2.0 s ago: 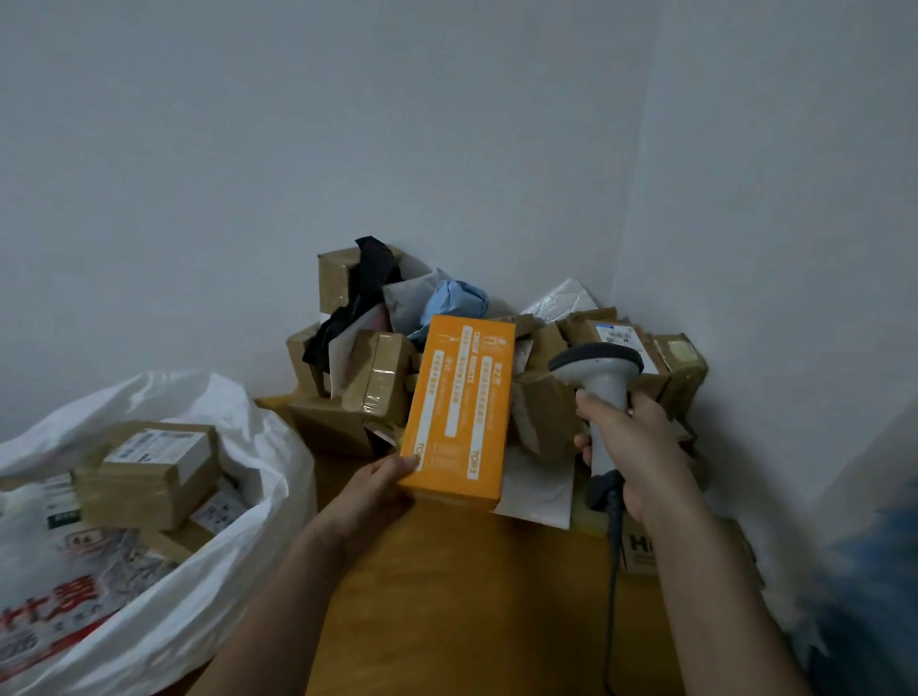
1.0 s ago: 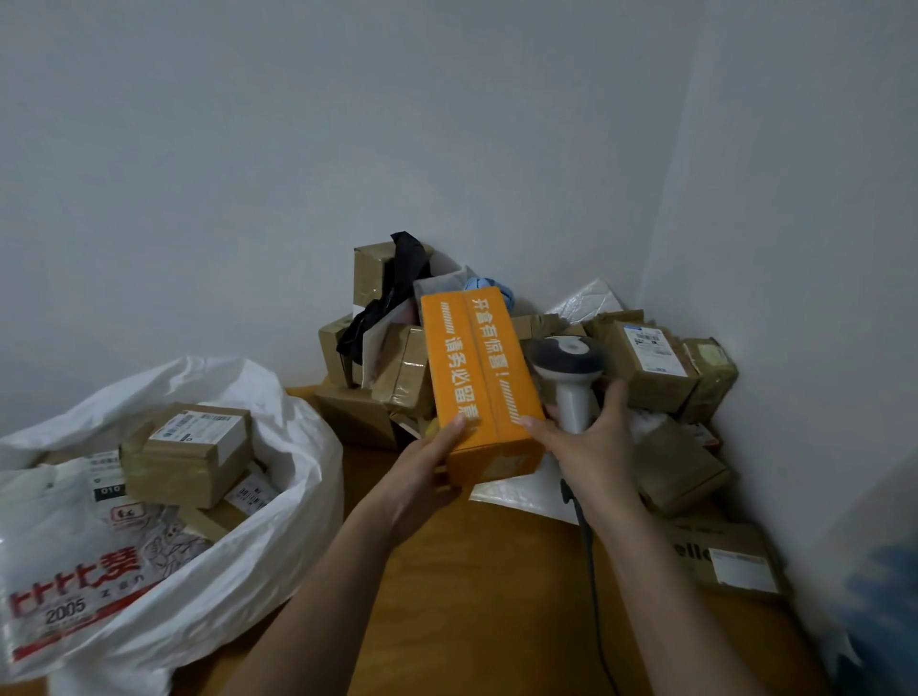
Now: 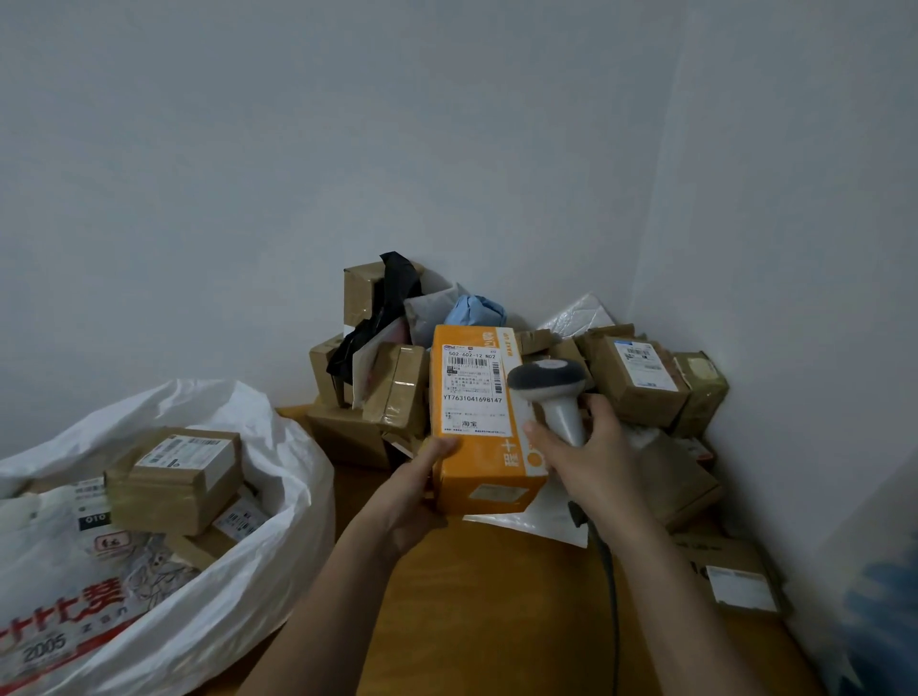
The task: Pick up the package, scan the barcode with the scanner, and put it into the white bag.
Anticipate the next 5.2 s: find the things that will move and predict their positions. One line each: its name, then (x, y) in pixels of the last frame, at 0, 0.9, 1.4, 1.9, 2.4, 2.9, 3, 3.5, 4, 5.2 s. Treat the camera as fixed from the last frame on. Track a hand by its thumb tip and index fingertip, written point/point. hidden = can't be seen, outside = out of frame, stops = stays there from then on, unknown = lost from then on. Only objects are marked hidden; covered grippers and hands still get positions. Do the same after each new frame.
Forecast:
orange box: (485, 416) (435, 417) (420, 412) (168, 444) (128, 488) (163, 485) stops
gray barcode scanner: (556, 405) (583, 359) (528, 354) (343, 419) (294, 454) (407, 398) (428, 381) (512, 350) (520, 365) (431, 397)
taped brown cardboard box: (397, 387) (397, 387) (397, 387) (397, 387) (397, 387) (397, 387) (397, 387) (397, 380) (401, 380) (372, 439)
left hand: (458, 441)/(457, 449) (442, 459)/(433, 462) (428, 458)/(423, 457) (206, 478)/(160, 514) (150, 515)/(122, 521) (222, 459)/(176, 457) (260, 431)/(230, 427) (418, 414)/(361, 393) (411, 430)/(362, 384) (328, 436)/(343, 446)
right hand: (525, 419)/(553, 398) (597, 327)/(558, 366) (539, 320)/(510, 363) (344, 382)/(330, 411) (292, 426)/(286, 439) (412, 373)/(398, 396) (432, 356)/(419, 380) (518, 332)/(504, 348) (514, 348)/(506, 365) (399, 392)/(422, 402)

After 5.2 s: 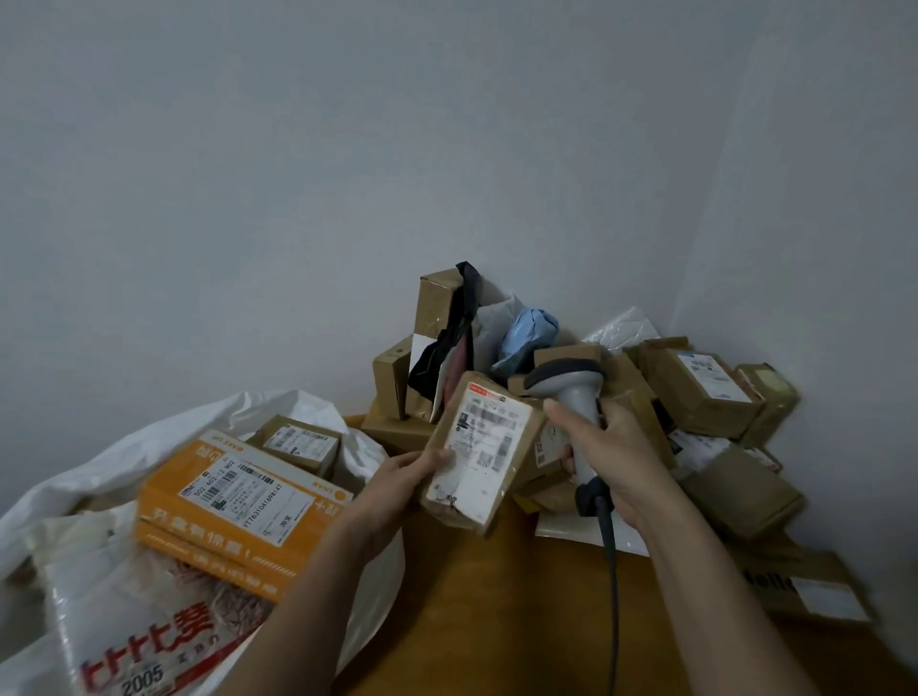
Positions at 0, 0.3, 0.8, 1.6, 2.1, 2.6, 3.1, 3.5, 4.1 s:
gray barcode scanner: (574, 408) (571, 394) (590, 370) (433, 397) (276, 490) (356, 500) (580, 431) (710, 395) (715, 404)
taped brown cardboard box: (480, 452) (435, 432) (441, 427) (384, 442) (99, 522) (193, 534) (191, 576) stops
left hand: (456, 449)/(453, 459) (426, 439)/(413, 464) (428, 428)/(413, 458) (361, 452)/(367, 472) (90, 553)/(47, 607) (203, 559)/(99, 588) (359, 500)/(320, 482) (561, 462)/(517, 451) (579, 464)/(539, 466)
right hand: (545, 402)/(556, 413) (575, 374)/(555, 396) (595, 341)/(571, 380) (435, 372)/(421, 407) (278, 460)/(271, 500) (358, 473)/(347, 500) (584, 407)/(565, 434) (709, 370)/(690, 394) (709, 388)/(698, 405)

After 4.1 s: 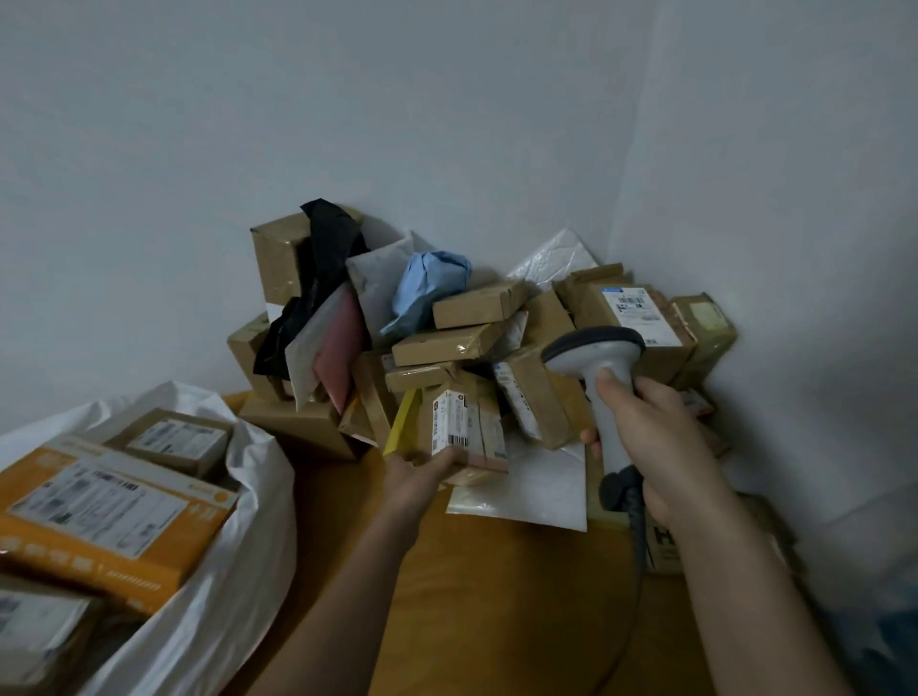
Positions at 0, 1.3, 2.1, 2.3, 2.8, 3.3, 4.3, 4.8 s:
gray barcode scanner: (602, 387) (312, 484) (126, 587) (111, 602) (35, 605) outside (414, 440) (520, 376)
small flat cardboard box: (443, 426) (271, 558) (188, 486) (190, 480) (174, 481) outside outside outside
pink and yellow box: (485, 435) (485, 435) (485, 435) (485, 435) (485, 435) (485, 435) (485, 435) (457, 421)
left hand: (467, 452)/(430, 450) (221, 556)/(234, 528) (161, 550)/(156, 530) (165, 543)/(158, 525) (149, 547)/(151, 529) outside (311, 473)/(322, 474) (468, 448)/(432, 448)
right hand: (596, 366)/(582, 388) (280, 513)/(314, 480) (107, 556)/(119, 587) (91, 567)/(110, 605) (7, 581)/(41, 609) outside (413, 408)/(403, 441) (521, 351)/(509, 374)

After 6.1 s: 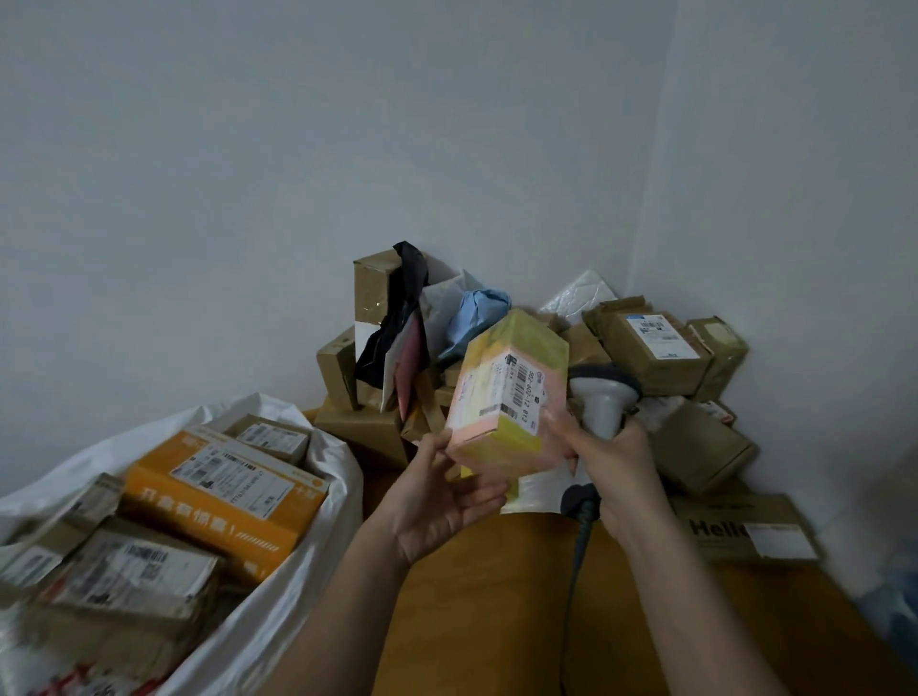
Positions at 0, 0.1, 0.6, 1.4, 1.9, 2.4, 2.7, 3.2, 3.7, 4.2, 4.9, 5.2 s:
gray barcode scanner: (601, 410) (598, 408) (579, 419) (592, 427) (574, 424) (596, 401) (536, 436) (390, 458) (232, 502) (361, 534) (350, 478) (342, 468)
pink and yellow box: (509, 395) (507, 405) (467, 431) (492, 437) (430, 449) (442, 440) (429, 474) (223, 501) (29, 543) (77, 520) (115, 512) (79, 525)
large white bag: (194, 563) (194, 563) (194, 563) (194, 563) (194, 563) (194, 563) (194, 563) (194, 563) (194, 563) (194, 563) (163, 619) (160, 610)
left hand: (461, 435)/(488, 449) (467, 451)/(485, 451) (468, 444)/(473, 447) (418, 427)/(431, 436) (402, 454)/(386, 461) (401, 451)/(395, 456) (353, 468)/(393, 481) (244, 471)/(215, 465) (146, 526)/(164, 476) (161, 528)/(171, 486) (170, 524)/(176, 489) (146, 535)/(144, 502)
right hand: (539, 402)/(570, 414) (533, 414)/(569, 407) (523, 426)/(586, 405) (542, 433)/(565, 426) (574, 406)/(556, 437) (585, 384)/(576, 399) (484, 429)/(520, 419) (333, 466)/(387, 450) (192, 514)/(226, 507) (303, 544)/(372, 535) (301, 506)/(372, 473) (288, 504)/(352, 467)

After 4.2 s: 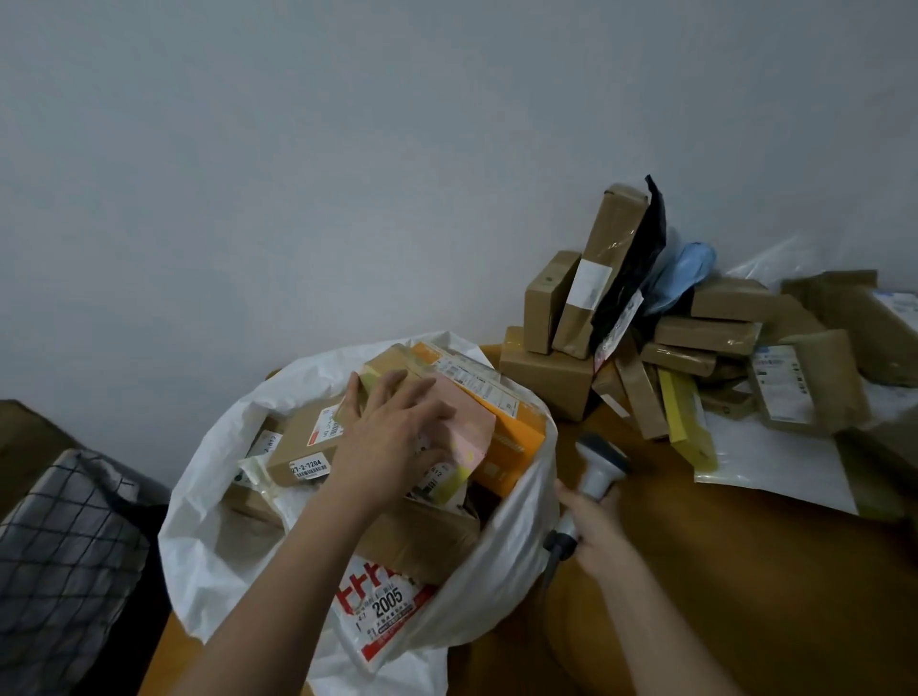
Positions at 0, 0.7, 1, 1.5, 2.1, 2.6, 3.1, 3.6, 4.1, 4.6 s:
gray barcode scanner: (592, 481) (594, 424) (599, 412) (576, 447) (606, 439) (637, 432) (651, 489) (630, 386) (596, 379) (568, 385)
pink and yellow box: (438, 426) (441, 426) (427, 432) (404, 466) (416, 487) (429, 500) (440, 507) (440, 518) (433, 495) (433, 495)
large white bag: (359, 517) (369, 522) (361, 516) (349, 515) (366, 521) (381, 523) (398, 524) (391, 517) stops
left hand: (454, 445)/(457, 405) (459, 443)/(456, 408) (449, 450)/(440, 417) (423, 468)/(412, 431) (435, 488)/(424, 451) (448, 499)/(439, 463) (462, 509)/(454, 472) (468, 506)/(458, 480) (377, 403)/(373, 390) (258, 466)/(249, 481)
right hand: (542, 481)/(590, 483) (554, 444)/(605, 421) (548, 440)/(596, 412) (526, 446)/(545, 443) (552, 458)/(592, 444) (575, 451)/(601, 424) (606, 491)/(607, 498) (576, 423)/(615, 395) (550, 409)/(581, 380) (518, 423)/(560, 387)

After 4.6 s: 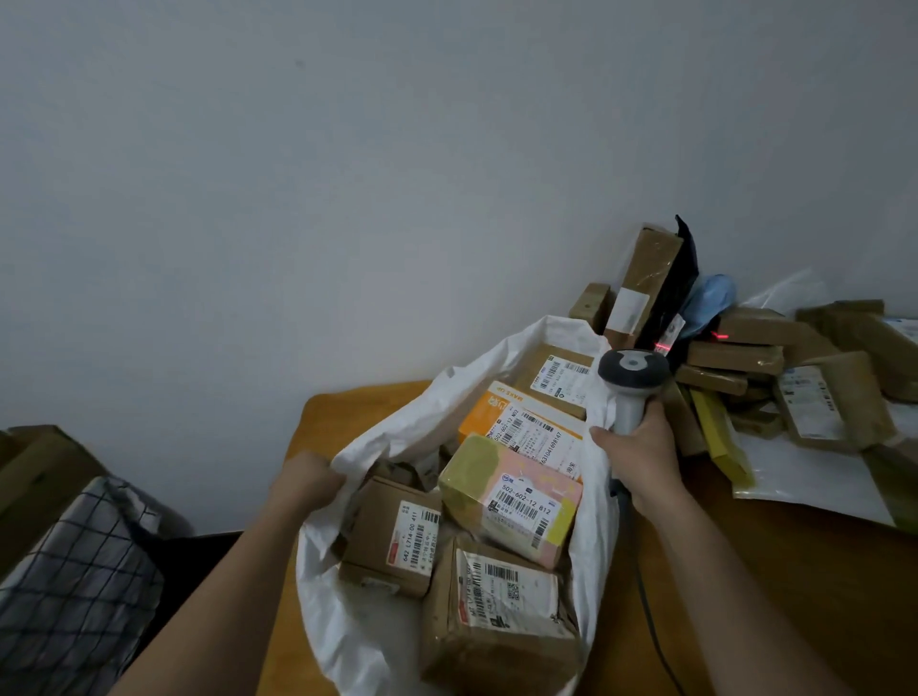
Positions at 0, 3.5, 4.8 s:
gray barcode scanner: (631, 395) (651, 254) (641, 269)
large white bag: (459, 524) (450, 432) (435, 489)
left hand: (334, 475)/(326, 489) (293, 290)/(291, 291) (300, 355)/(266, 366)
right hand: (587, 430)/(621, 397) (625, 290)/(650, 270) (609, 311)/(628, 282)

